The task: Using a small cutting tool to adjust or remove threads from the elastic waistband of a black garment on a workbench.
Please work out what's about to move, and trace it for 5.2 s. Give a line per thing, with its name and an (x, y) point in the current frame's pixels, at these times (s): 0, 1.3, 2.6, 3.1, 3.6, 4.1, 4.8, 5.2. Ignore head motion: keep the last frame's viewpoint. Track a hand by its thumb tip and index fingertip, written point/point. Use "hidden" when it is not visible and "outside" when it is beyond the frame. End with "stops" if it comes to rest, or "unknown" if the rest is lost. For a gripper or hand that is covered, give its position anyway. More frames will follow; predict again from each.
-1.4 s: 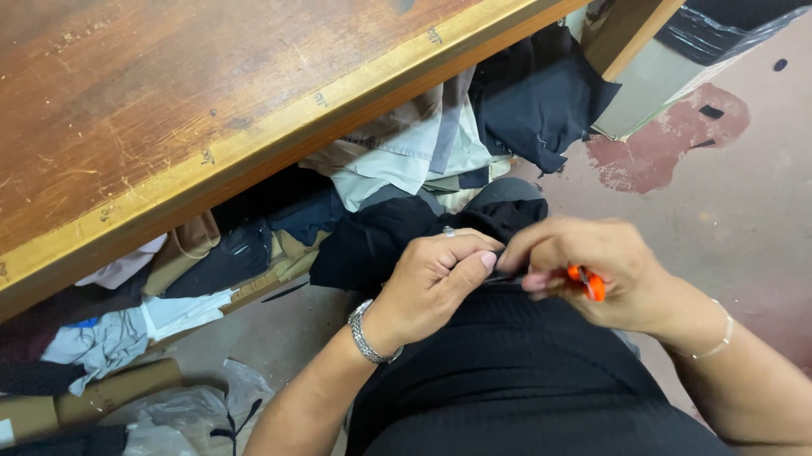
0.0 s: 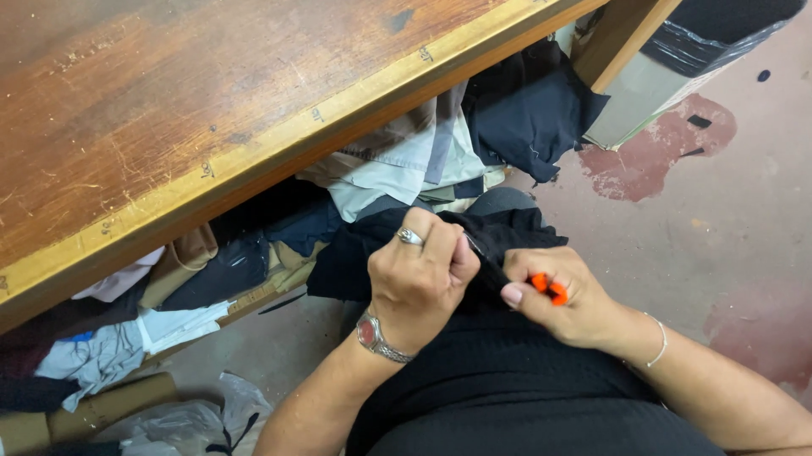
black garment: (463, 243) (444, 244) (450, 258) (453, 257) (452, 252) stops
orange thread snips: (549, 289) (584, 281) (621, 262) (550, 311) (562, 314) (592, 278) (570, 312) (605, 266)
left hand: (459, 232)/(456, 242) (476, 266)/(484, 262) (485, 321)/(492, 313) (503, 329)/(493, 321) (476, 319)/(490, 311) (481, 299)/(487, 300) (486, 308)/(493, 308) (479, 302)/(488, 303)
right hand: (500, 284)/(517, 302) (529, 281)/(538, 275) (569, 242)/(565, 246) (530, 294)/(520, 283) (538, 288)/(529, 276) (536, 260)/(531, 258) (517, 281)/(511, 273) (570, 234)/(556, 244)

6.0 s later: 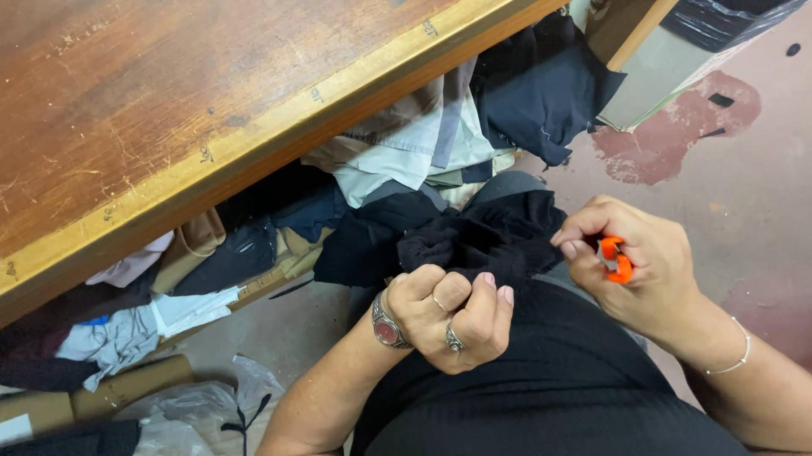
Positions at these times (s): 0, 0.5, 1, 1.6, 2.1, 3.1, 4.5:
black garment: (457, 238) (459, 238) (457, 240) (460, 240) (446, 225) (467, 227) (453, 221)
orange thread snips: (617, 260) (605, 274) (598, 293) (563, 285) (548, 271) (571, 252) (577, 251)
left hand: (502, 296)/(500, 295) (515, 298)/(502, 303) (504, 306)/(502, 302) (522, 303)/(513, 305) (480, 254)/(495, 235) (505, 240)/(500, 211) (508, 253)/(503, 253)
right hand: (570, 236)/(566, 246) (548, 250)/(565, 260) (536, 329)/(537, 276) (527, 256)/(544, 260) (511, 293)/(510, 238) (526, 251)/(523, 254) (529, 248)/(526, 254)

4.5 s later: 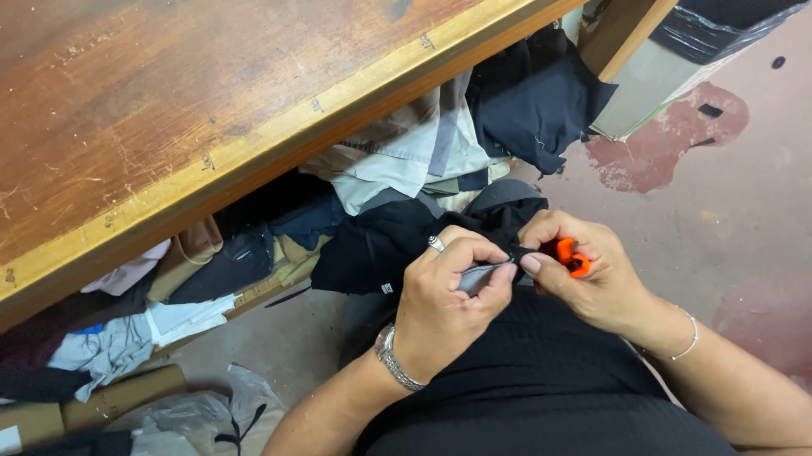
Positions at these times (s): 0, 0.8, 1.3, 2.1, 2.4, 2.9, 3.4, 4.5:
orange thread snips: (572, 257) (563, 334) (557, 321) (556, 318) (555, 318) (559, 327) (554, 319) (554, 281)
left hand: (505, 259)/(500, 260) (508, 276)/(499, 270) (501, 279)/(505, 267) (507, 284)/(508, 275) (515, 301)/(512, 288) (524, 305)/(505, 300) (515, 316)/(502, 313) (494, 266)/(500, 258)
right hand: (525, 255)/(522, 260) (561, 321)/(516, 329) (552, 286)/(512, 316) (550, 283)/(517, 316) (550, 282)/(529, 319) (555, 287)/(521, 321) (548, 276)/(528, 319) (512, 275)/(520, 265)

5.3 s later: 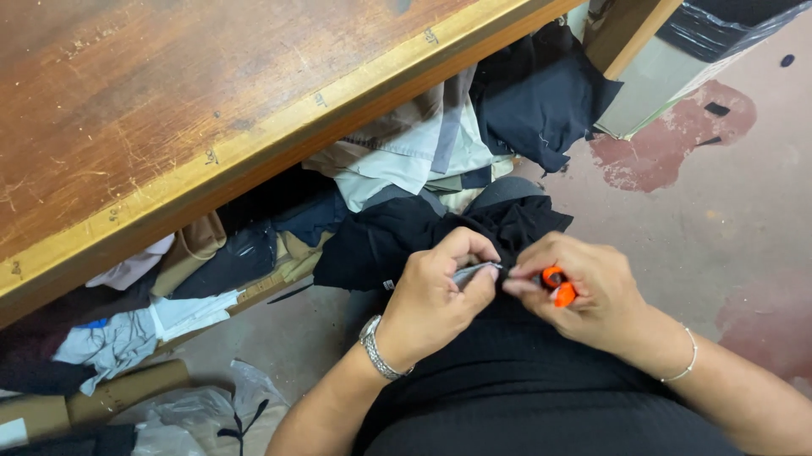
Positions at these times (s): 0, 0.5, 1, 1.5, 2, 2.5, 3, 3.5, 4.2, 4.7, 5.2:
orange thread snips: (558, 286) (588, 234) (561, 264) (578, 254) (569, 248) (537, 294) (538, 295) (541, 296) stops
left hand: (489, 269)/(492, 258) (483, 261)/(499, 259) (496, 268)/(494, 262) (497, 265)/(495, 264) (511, 269)/(503, 263) (511, 269)/(508, 263) (512, 270)/(507, 265) (513, 273)/(508, 269) (514, 279)/(504, 280) stops
right hand: (514, 275)/(518, 274) (540, 247)/(538, 236) (507, 286)/(520, 253) (534, 258)/(541, 239) (528, 263)/(539, 236) (530, 304)/(524, 301) (529, 305)/(525, 302) (536, 306)/(532, 310) (539, 311)/(528, 312) (539, 313)/(527, 310) (536, 310)/(532, 317)

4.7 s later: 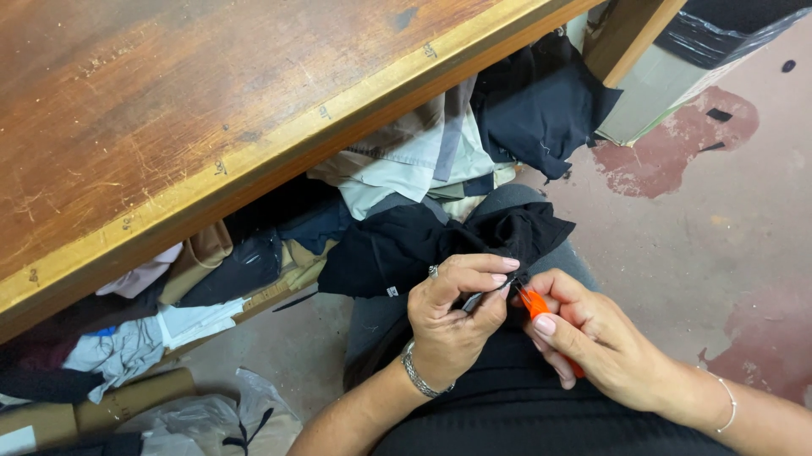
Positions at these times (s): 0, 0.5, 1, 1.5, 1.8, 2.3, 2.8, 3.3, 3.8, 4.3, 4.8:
orange thread snips: (539, 309) (538, 308) (536, 309) (537, 305) (538, 304) (590, 301) (563, 292) (568, 272) (544, 258) (572, 247) (587, 277)
left hand: (508, 285)/(499, 287) (511, 286)/(502, 290) (513, 289)/(507, 294) (517, 291)/(507, 299) (519, 296)/(507, 299) (499, 282)/(494, 281) (488, 264)/(491, 265) (490, 275)/(502, 257) (482, 308)/(492, 301) (480, 275)/(500, 249) (503, 277)/(491, 264)
right hand: (537, 319)/(526, 316) (533, 316)/(531, 323) (526, 318)/(525, 314) (529, 311)/(531, 320) (529, 311)/(536, 319) (529, 304)/(546, 285) (524, 283)/(533, 273) (522, 263)/(522, 261) (513, 275)/(483, 258) (522, 268)/(518, 259) (557, 266)/(554, 245)

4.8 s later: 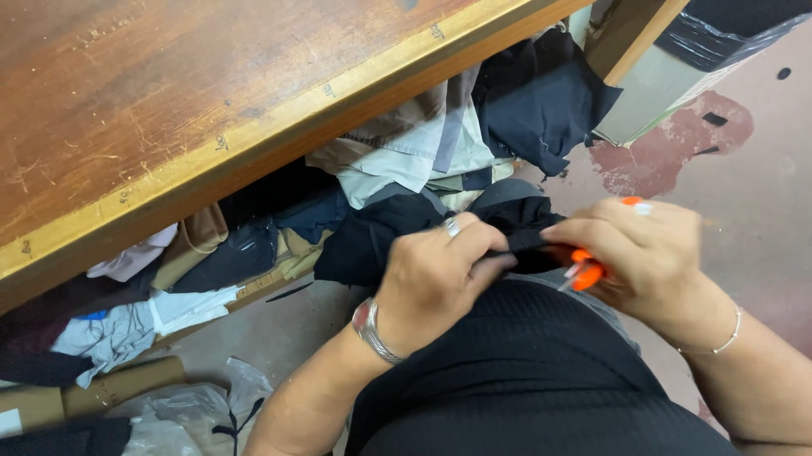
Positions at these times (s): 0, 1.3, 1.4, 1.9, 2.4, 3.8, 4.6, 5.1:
orange thread snips: (590, 263) (568, 308) (559, 310) (572, 286) (609, 211) (557, 304) (571, 302) (580, 296)
left hand: (507, 262)/(496, 249) (512, 311)/(511, 310) (513, 314)/(503, 316) (510, 320)/(507, 308) (484, 314)/(490, 303) (520, 295)/(496, 311) (479, 305)/(491, 302) (505, 286)/(503, 292)
right hand: (560, 252)/(557, 232) (542, 295)/(513, 271) (534, 296)/(516, 271) (560, 278)/(542, 269) (600, 216)/(603, 209) (537, 284)/(519, 266) (541, 273)/(540, 281) (531, 267)/(526, 267)

